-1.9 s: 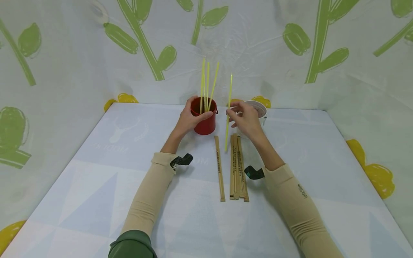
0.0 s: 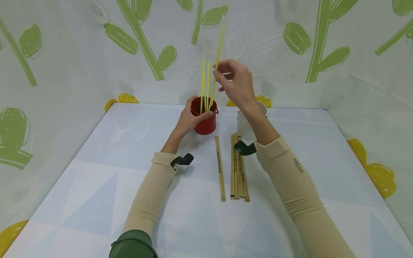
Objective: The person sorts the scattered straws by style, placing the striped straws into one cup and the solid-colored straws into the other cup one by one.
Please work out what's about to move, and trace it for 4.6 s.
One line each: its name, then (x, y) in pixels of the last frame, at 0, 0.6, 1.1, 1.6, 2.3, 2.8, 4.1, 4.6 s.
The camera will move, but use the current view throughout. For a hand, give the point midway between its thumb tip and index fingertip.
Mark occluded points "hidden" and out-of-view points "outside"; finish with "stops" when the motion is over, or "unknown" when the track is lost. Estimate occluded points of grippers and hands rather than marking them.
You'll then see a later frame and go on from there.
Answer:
yellow plastic straw: (217, 67) (214, 73) (211, 80) (208, 90) (213, 89) stops
left hand: (203, 103) (202, 104) (203, 103) (202, 103) (203, 103) (202, 103) (208, 92) (223, 106)
right hand: (213, 69) (210, 76) (208, 84) (209, 91) (214, 99) (215, 109) (245, 104) (248, 107)

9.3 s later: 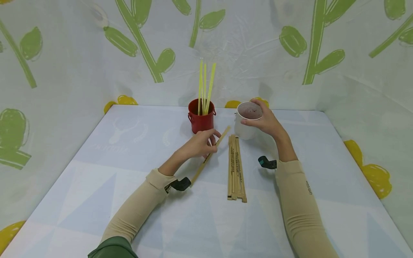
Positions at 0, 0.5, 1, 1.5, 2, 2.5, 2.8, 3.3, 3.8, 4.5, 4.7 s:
brown paper-wrapped straw: (210, 155) (211, 143) (212, 135) (214, 132) (224, 120) (236, 97) (236, 87) (244, 76) (245, 75) (247, 90) (248, 94)
left hand: (217, 144) (214, 131) (213, 126) (216, 123) (224, 112) (235, 90) (236, 79) (244, 67) (245, 68) (246, 85) (247, 88)

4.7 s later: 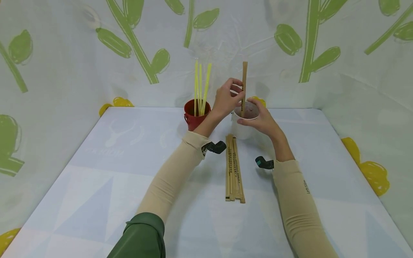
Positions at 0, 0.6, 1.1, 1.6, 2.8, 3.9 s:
left hand: (243, 88) (243, 93) (239, 94) (237, 100) (229, 126) (229, 142)

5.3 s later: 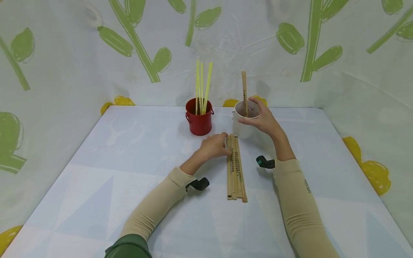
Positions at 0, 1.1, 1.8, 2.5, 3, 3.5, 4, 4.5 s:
brown paper-wrapped straw: (229, 166) (219, 165) (215, 164) (214, 163) (215, 160) (217, 156) (222, 152) (225, 144)
left hand: (229, 147) (225, 152) (223, 149) (223, 148) (223, 144) (226, 140) (229, 136) (230, 128)

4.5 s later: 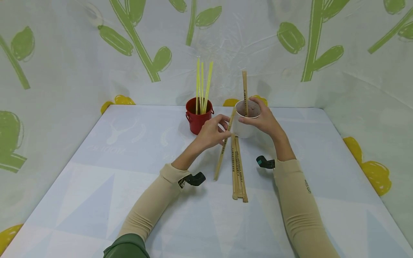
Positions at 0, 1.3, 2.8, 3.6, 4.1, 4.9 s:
brown paper-wrapped straw: (225, 143) (235, 115) (236, 100) (240, 77) (241, 77) (243, 93)
left hand: (230, 128) (235, 107) (234, 87) (238, 65) (238, 63) (240, 84)

